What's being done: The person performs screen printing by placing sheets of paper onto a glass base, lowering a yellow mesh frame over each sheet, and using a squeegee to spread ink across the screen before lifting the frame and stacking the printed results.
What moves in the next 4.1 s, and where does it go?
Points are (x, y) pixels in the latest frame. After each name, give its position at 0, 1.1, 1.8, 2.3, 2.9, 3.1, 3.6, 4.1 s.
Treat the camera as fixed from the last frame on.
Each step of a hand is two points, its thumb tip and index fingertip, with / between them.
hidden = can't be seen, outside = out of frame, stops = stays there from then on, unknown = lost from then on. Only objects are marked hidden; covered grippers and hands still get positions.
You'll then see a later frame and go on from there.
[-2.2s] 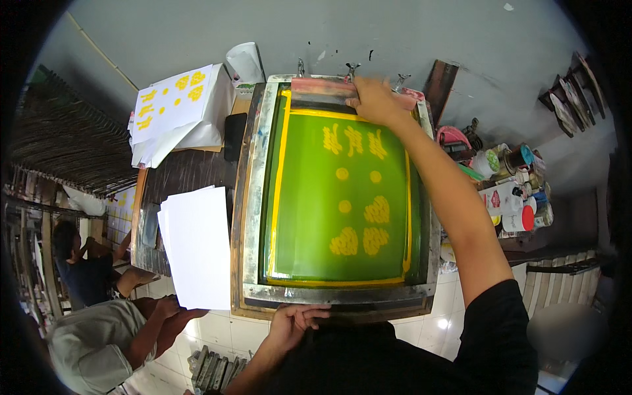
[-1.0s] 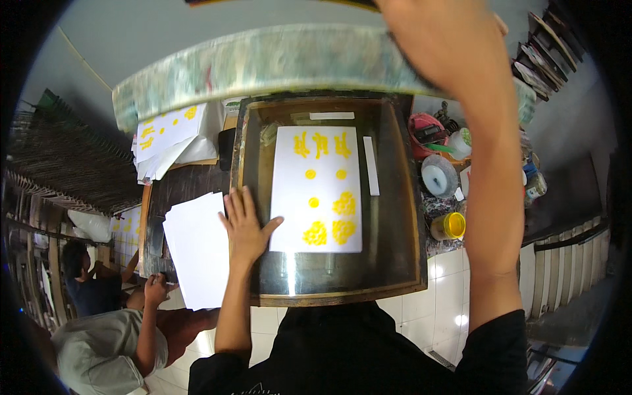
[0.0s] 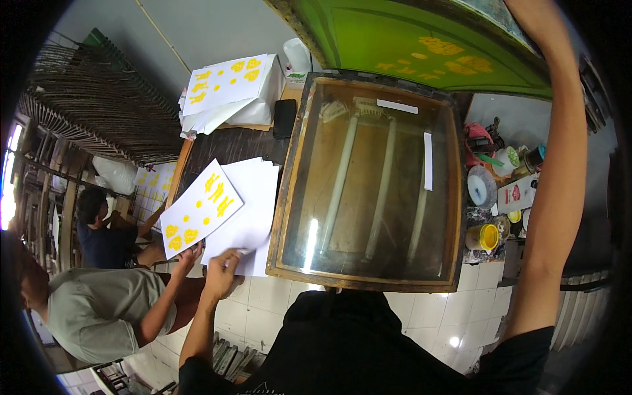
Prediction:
green mesh screen frame: hidden (450, 37) (431, 147) (386, 164) stops
wooden-handled squeegee: hidden hidden (450, 92) (380, 227) (390, 131) (391, 100) (392, 82) (392, 157)
white paper sheet: (242, 215) (384, 173) (204, 191) stops
left hand: (242, 260)/(243, 253) (417, 151)/(411, 129) (363, 208)/(374, 192) (343, 263)/(355, 259) (336, 278)/(351, 281) (333, 278)/(351, 281) (336, 276)/(349, 281) (338, 268)/(351, 274)

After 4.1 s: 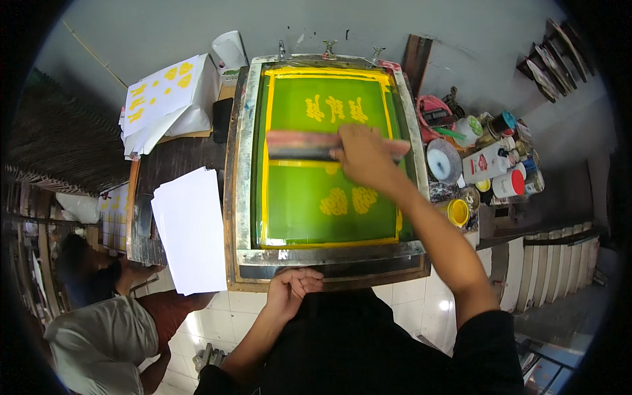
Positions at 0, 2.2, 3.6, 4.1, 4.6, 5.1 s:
green mesh screen frame: (329, 158) (349, 19) (395, 18) (342, 145) (332, 153) (329, 159)
wooden-handled squeegee: (338, 146) hidden hidden (345, 165) (334, 221) (333, 103)
white paper sheet: (192, 231) (233, 233) (332, 157) hidden hidden hidden
left hand: (300, 272)/(314, 275) (265, 289)/(260, 264) (385, 105)/(366, 82) (291, 264)/(303, 264) (292, 268)/(306, 264) (289, 282)/(307, 282)

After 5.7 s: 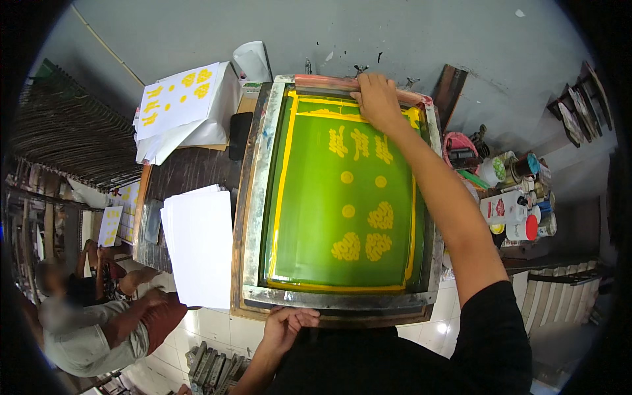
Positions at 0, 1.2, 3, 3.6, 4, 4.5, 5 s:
green mesh screen frame: (345, 191) (375, 211) (400, 64) (430, 54) (411, 132) (367, 246) (350, 194)
wooden-handled squeegee: (359, 89) (372, 264) hidden hidden hidden (408, 197) (344, 265)
white paper sheet: (199, 247) (199, 247) (242, 266) (343, 201) (345, 193) (367, 295) hidden
left hand: (292, 310)/(308, 313) (280, 299)/(306, 294) (261, 273)/(249, 241) (390, 174)/(383, 145) (400, 157)/(388, 128) (292, 299)/(316, 264) (304, 300)/(316, 296)
right hand: (355, 93)/(361, 82) (397, 272)/(418, 264) unknown

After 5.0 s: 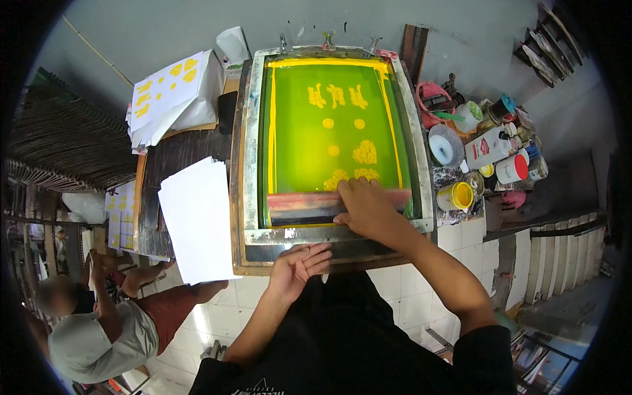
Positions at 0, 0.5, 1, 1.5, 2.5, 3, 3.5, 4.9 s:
green mesh screen frame: (334, 138) (334, 143) (332, 147) (330, 142) (331, 152) (330, 154) (331, 150) (330, 145)
wooden-handled squeegee: (339, 205) (338, 135) (332, 63) (336, 82) (331, 70) (338, 74) (340, 60) (320, 63)
left hand: (306, 248)/(317, 245) (301, 260)/(320, 260) (302, 267)/(320, 265) (307, 260)/(318, 264) (301, 259)/(306, 260) (296, 262)/(301, 262) (292, 258)/(300, 260) (301, 253)/(312, 261)
right hand: (337, 221)/(345, 196) (336, 146)/(343, 129) (332, 74)/(335, 57) (336, 86)/(328, 71) (329, 74)/(321, 66) (337, 76)/(330, 69) (343, 64)/(339, 56) (325, 65)/(320, 55)

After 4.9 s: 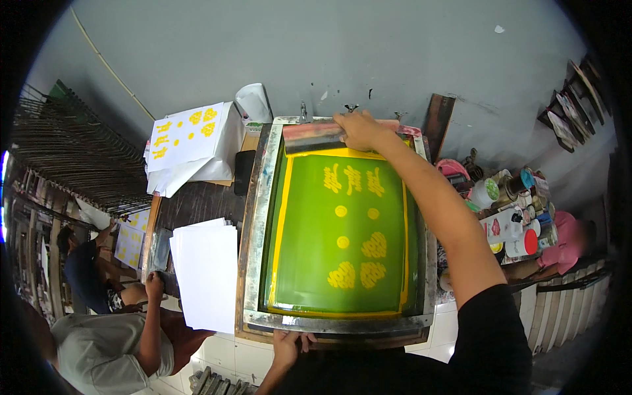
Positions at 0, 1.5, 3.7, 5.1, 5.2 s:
green mesh screen frame: (341, 225) (347, 228) hidden (415, 123) (413, 147)
wooden-handled squeegee: (341, 134) (343, 299) hidden outside (394, 55)
white paper sheet: (206, 276) (206, 276) (255, 277) (352, 233) (365, 254)
left hand: (299, 325)/(309, 333) (302, 322)/(312, 328) (303, 333)/(308, 319) (397, 180)/(380, 149) (365, 203)/(368, 169)
right hand: (346, 138)/(341, 125) (346, 306)/(355, 296) unknown

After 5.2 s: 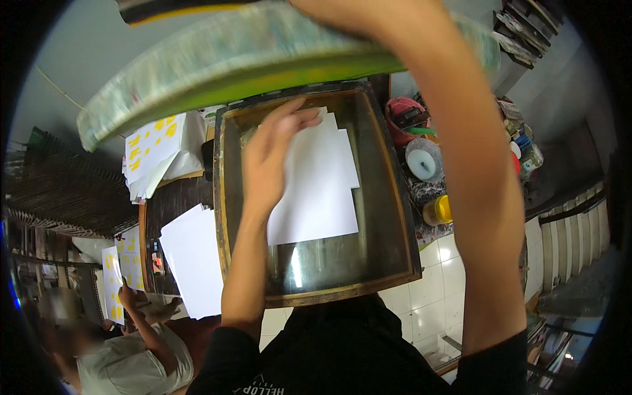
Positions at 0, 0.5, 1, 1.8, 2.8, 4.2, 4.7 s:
green mesh screen frame: (291, 59) (302, 181) (307, 177) (308, 182) (305, 176) hidden (268, 45)
wooden-handled squeegee: (247, 5) (310, 232) (313, 224) (295, 100) (317, 233) hidden hidden
white paper sheet: (311, 183) hidden hidden hidden hidden (175, 270) (156, 274)
left hand: (290, 131)/(295, 108) (288, 282)/(299, 278) (291, 285)/(303, 281) (290, 298)/(306, 297) (287, 284)/(299, 280) (192, 285)/(174, 268) (212, 296)/(215, 285)
right hand: outside (313, 244)/(315, 217) (315, 232)/(315, 217) (297, 107)/(298, 89) (319, 235)/(321, 223) unknown

